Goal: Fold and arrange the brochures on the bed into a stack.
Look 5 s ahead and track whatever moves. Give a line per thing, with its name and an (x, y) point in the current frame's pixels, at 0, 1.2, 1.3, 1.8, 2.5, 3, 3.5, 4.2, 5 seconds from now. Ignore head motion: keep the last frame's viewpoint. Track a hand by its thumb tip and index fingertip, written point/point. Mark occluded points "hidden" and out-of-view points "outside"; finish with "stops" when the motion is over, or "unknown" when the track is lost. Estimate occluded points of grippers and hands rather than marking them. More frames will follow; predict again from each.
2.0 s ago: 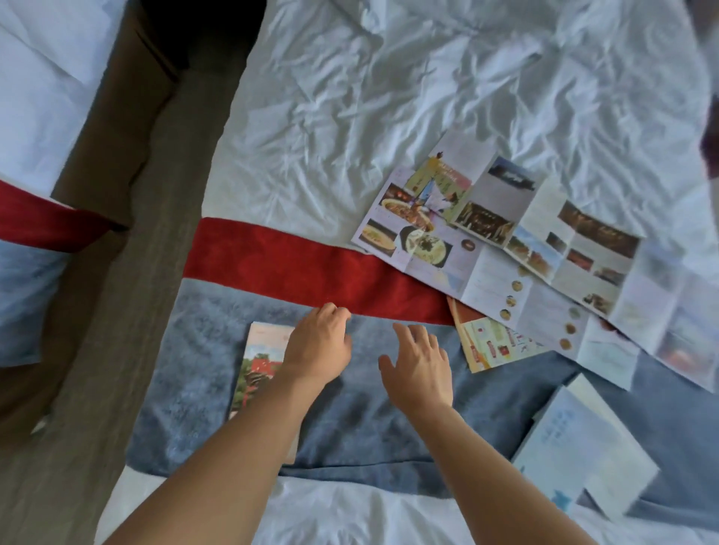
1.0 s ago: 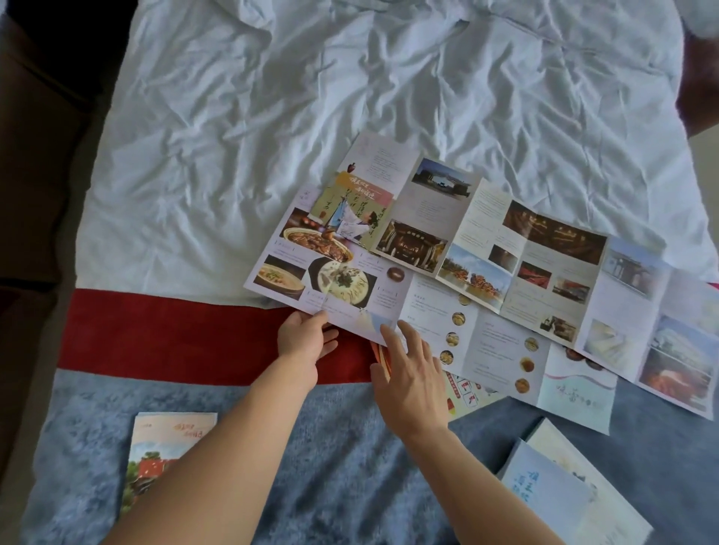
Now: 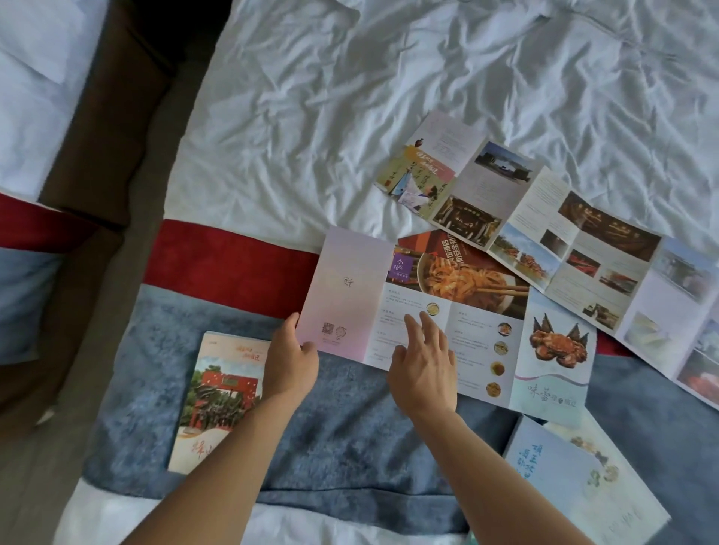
food brochure with crab cover: (447, 320) (463, 316) (473, 318) (461, 316) (478, 356) (469, 355) (404, 350) (332, 380) (216, 419)
left hand: (309, 339)/(300, 309) (350, 300)/(349, 299) (370, 302)/(369, 302) (368, 279)/(384, 293) (434, 327)/(424, 326) (408, 325)/(412, 323) (367, 336)/(386, 350) (301, 365)/(311, 368) (181, 429)/(185, 389)
right hand: (402, 345)/(411, 314) (448, 348)/(476, 328) (456, 352)/(480, 330) (444, 352)/(461, 325) (531, 360)/(557, 354) (529, 381)/(549, 349) (458, 371)/(449, 350) (346, 394)/(342, 364) (223, 439)/(243, 407)

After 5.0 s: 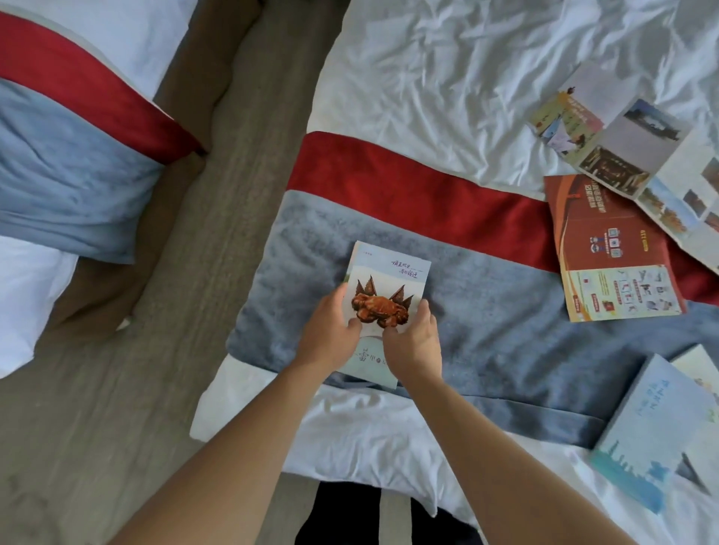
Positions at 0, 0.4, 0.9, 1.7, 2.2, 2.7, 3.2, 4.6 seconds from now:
red safety leaflet: (612, 247) (612, 247) (612, 247) (612, 247) (612, 247) (606, 255) (616, 251) (569, 243)
left hand: (355, 317)/(355, 284) (353, 313)/(348, 279) (359, 336)/(378, 290) (380, 309)/(388, 292) (521, 305)/(518, 290) (598, 276)/(566, 255) (597, 267)/(568, 217) (563, 245)/(557, 247)
right hand: (395, 330)/(409, 307) (392, 335)/(417, 295) (378, 343)/(386, 294) (407, 330)/(413, 290) (550, 330)/(572, 292) (615, 324)/(634, 291) (618, 311)/(634, 281) (618, 270)/(653, 245)

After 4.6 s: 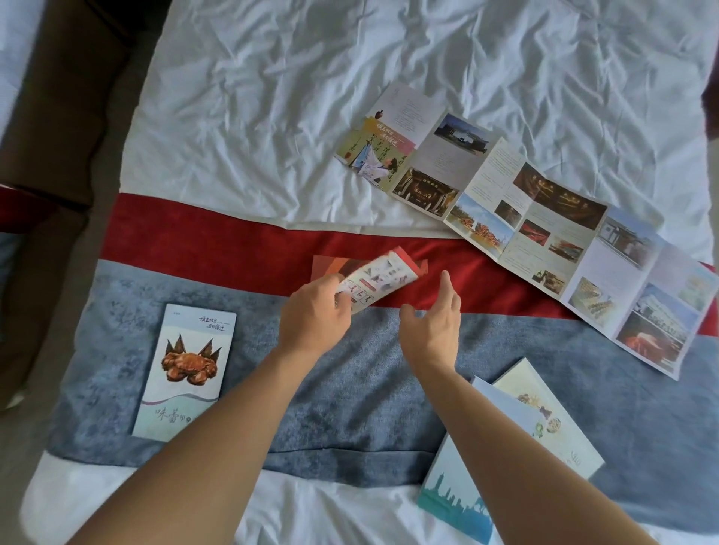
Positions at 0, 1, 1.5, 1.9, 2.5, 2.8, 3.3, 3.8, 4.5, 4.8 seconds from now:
red safety leaflet: (368, 280) (359, 310) (351, 328) (318, 317) (257, 370) (185, 381) (181, 377) (190, 373) (183, 374) (183, 374)
left hand: (341, 291)/(340, 292) (344, 306)/(353, 311) (324, 316)/(326, 316) (250, 293)/(295, 314) (228, 362)/(227, 352) (160, 374)/(163, 363) (153, 385)/(170, 351) (170, 385)/(180, 348) (232, 385)/(237, 353) (327, 407)/(330, 372)
right hand: (406, 306)/(442, 273) (370, 316)/(375, 324) (369, 343)/(361, 340) (369, 312)/(358, 328) (276, 370)/(265, 351) (205, 397)/(203, 367) (195, 402)/(198, 368) (203, 397)/(202, 364) (253, 399)/(269, 367) (356, 419)/(375, 392)

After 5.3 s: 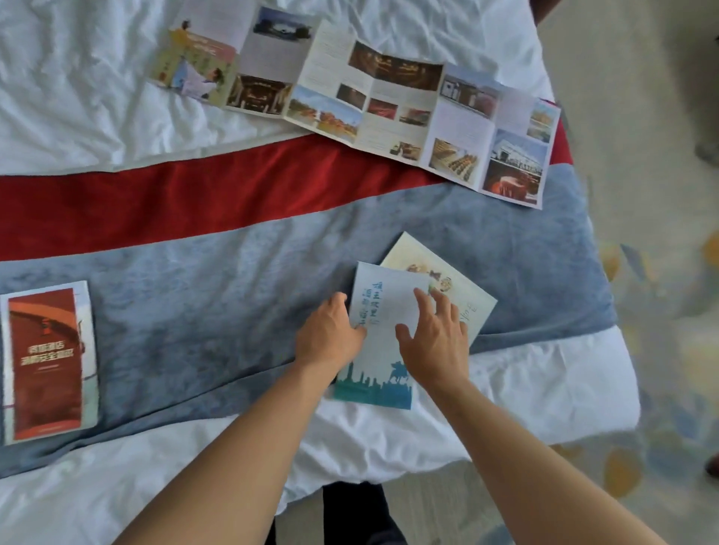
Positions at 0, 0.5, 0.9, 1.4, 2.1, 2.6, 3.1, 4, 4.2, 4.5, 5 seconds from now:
light blue skyline brochure: (382, 335) (379, 331) (372, 323) (364, 322) (295, 270) (293, 282) (309, 298) (300, 304) (297, 311) (303, 311) (303, 318)
cream illustrated brochure: (440, 288) (440, 288) (435, 296) (434, 298) (421, 299) (393, 327) (366, 337) (350, 336) (347, 339) (337, 341) (335, 341)
left hand: (361, 321)/(344, 302) (357, 306)/(350, 298) (390, 319)/(344, 267) (411, 344)/(363, 276) (328, 290)/(282, 242) (321, 298)/(282, 250) (341, 327)/(309, 267) (300, 307)/(279, 261) (271, 286)/(262, 255) (274, 278)/(280, 254) (289, 304)/(276, 277)
right hand: (404, 322)/(422, 288) (415, 323)/(426, 287) (438, 299)/(456, 267) (444, 302)/(491, 307) (484, 315)/(487, 291) (451, 317)/(443, 283) (402, 299)/(408, 270) (404, 316)/(387, 285) (398, 311)/(378, 282) (384, 304)/(370, 278) (346, 338)/(362, 322)

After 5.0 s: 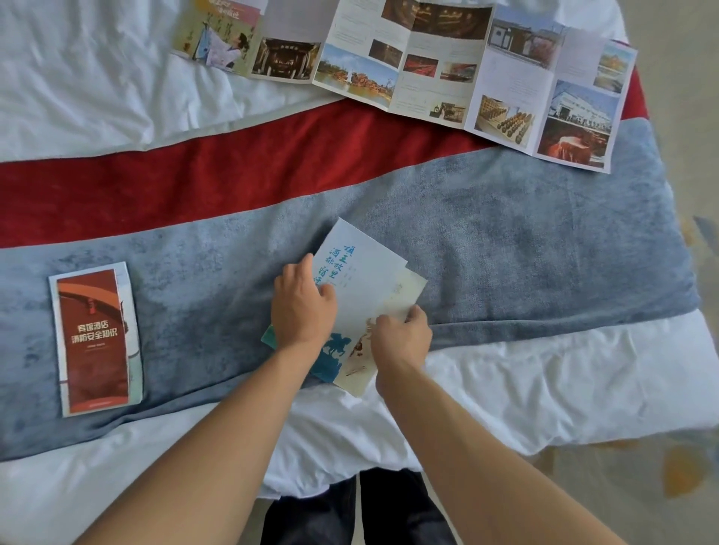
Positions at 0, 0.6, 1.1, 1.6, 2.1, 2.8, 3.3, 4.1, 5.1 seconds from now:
light blue skyline brochure: (337, 299) (340, 241) (253, 257) (98, 339) (94, 342) stops
cream illustrated brochure: (371, 324) (399, 223) (295, 215) (131, 292) (126, 284) (134, 336) stops
accordion brochure with building photos: (403, 61) (403, 61) (403, 61) (403, 61) (403, 61) (403, 61) (403, 61) (403, 61) (376, 154)
left hand: (322, 284)/(308, 256) (320, 257)/(293, 240) (227, 274)/(189, 245) (72, 350)/(30, 310) (72, 360)/(62, 310) (71, 346)/(78, 309) (166, 243)/(169, 208) (338, 116)/(329, 72) (269, 183)/(262, 139)
right hand: (383, 320)/(400, 303) (382, 263)/(389, 236) (292, 270)/(289, 231) (121, 359)/(102, 297) (115, 360)/(97, 305) (110, 346)/(97, 303) (216, 251)/(218, 219) (375, 140)/(371, 111) (329, 220)/(328, 185)

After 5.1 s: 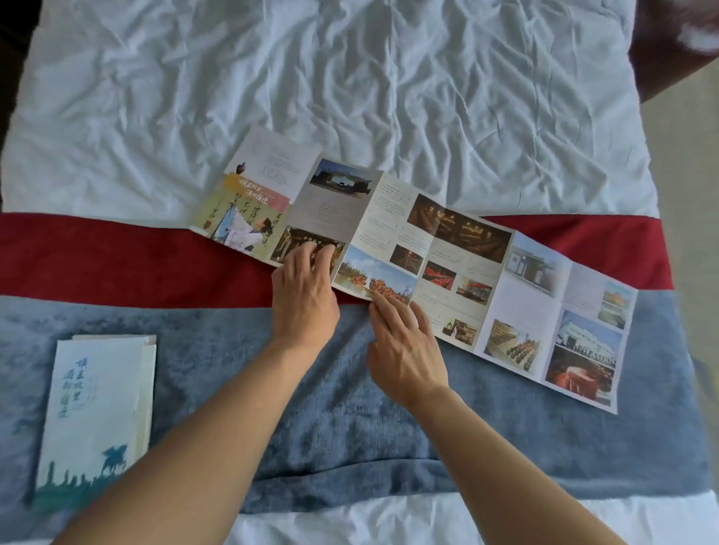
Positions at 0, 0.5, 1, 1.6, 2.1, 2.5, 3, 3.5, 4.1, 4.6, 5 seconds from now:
accordion brochure with building photos: (418, 264) (379, 301) (436, 318) (438, 324) (442, 326) (446, 327) (467, 341) (456, 343) (442, 347) (460, 358) (476, 368)
left hand: (322, 292)/(326, 252) (268, 342)/(270, 310) (372, 375)/(377, 335) (368, 341)/(347, 299) (337, 315)/(299, 286) (323, 303)/(336, 344) (385, 350)/(357, 316) (363, 332)/(368, 316) (397, 341)/(397, 335) (452, 367)/(448, 364) (470, 377)/(462, 355)
right hand: (374, 340)/(378, 303) (366, 406)/(363, 366) (443, 378)/(447, 348) (466, 373)/(491, 352) (453, 366)/(480, 349) (447, 365)/(480, 350) (450, 376)/(471, 357) (460, 375)/(479, 350) (488, 391)/(511, 371) (525, 400)/(535, 379) (555, 405)/(555, 390)

